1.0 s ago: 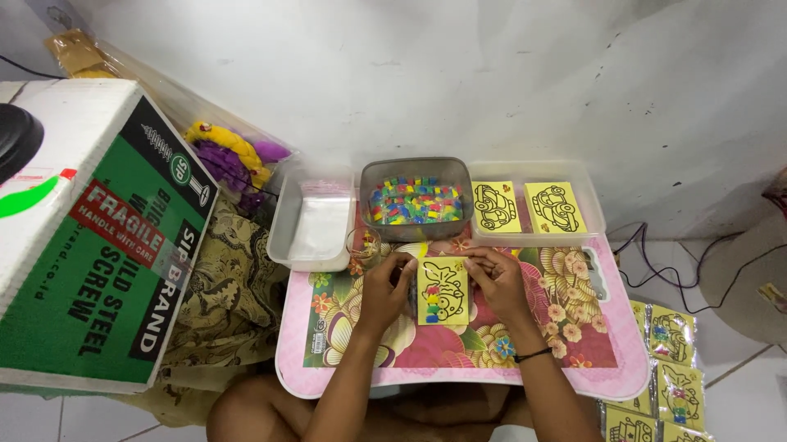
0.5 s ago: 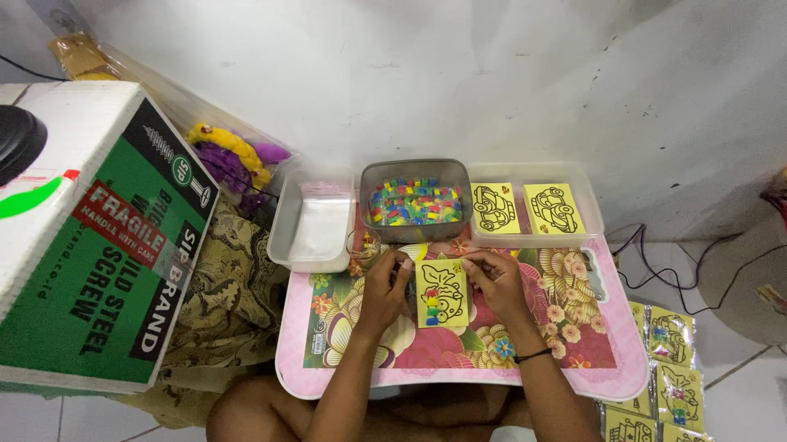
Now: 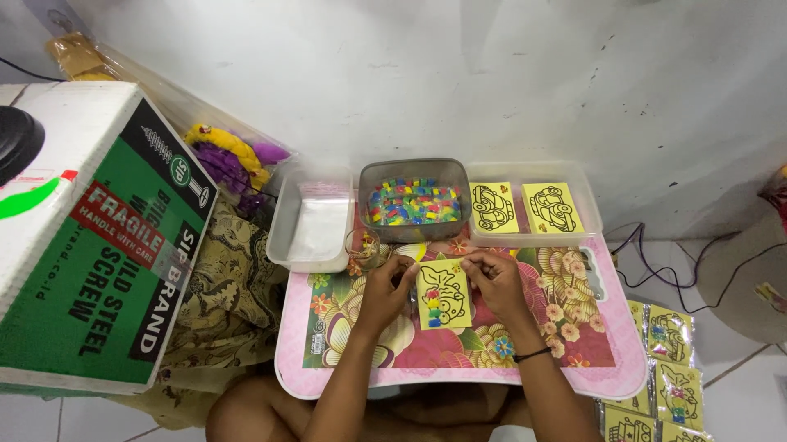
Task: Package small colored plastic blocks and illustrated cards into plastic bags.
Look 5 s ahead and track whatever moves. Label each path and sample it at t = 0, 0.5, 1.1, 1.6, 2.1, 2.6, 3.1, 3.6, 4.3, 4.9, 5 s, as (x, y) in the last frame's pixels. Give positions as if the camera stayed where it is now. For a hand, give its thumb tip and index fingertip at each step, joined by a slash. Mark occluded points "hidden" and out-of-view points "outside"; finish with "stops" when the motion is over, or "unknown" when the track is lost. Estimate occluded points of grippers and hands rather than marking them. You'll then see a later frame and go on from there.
clear bag with yellow fish card and colored blocks: (443, 293) (436, 295) (438, 295) (438, 291) (438, 287) (437, 288) (437, 285) (445, 281) (505, 264) (713, 310) (737, 334)
right hand: (465, 263)/(461, 264) (464, 267)/(457, 261) (463, 266)/(459, 263) (460, 269)/(457, 266) (466, 263)/(463, 259) (466, 266)/(462, 261) (461, 269)/(460, 260) (463, 266)/(462, 264) (531, 249)/(530, 253) (755, 304)/(748, 301) (775, 329)/(777, 325)

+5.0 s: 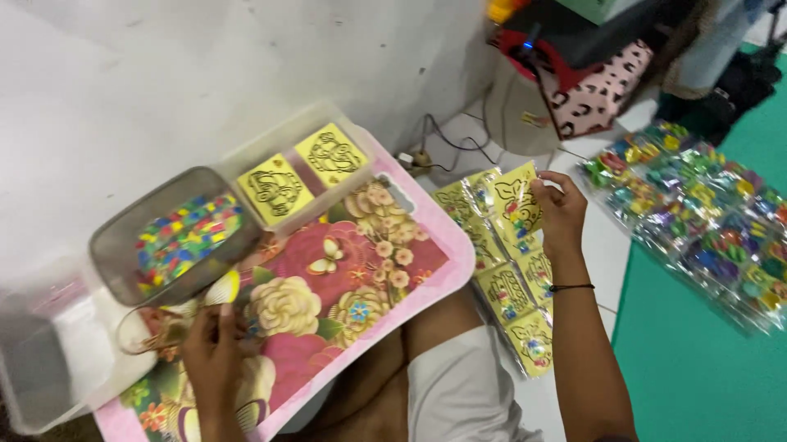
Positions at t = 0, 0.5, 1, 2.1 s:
clear bag with yellow fish card and colored blocks: (516, 200) (549, 247) (530, 270) (556, 334)
left hand: (227, 308)/(238, 319) (239, 315)/(244, 321) (218, 323)/(225, 328) (201, 318)/(205, 330)
right hand: (535, 183)/(536, 178) (571, 238)/(576, 231) (547, 255)/(549, 251) (553, 336)/(571, 315)

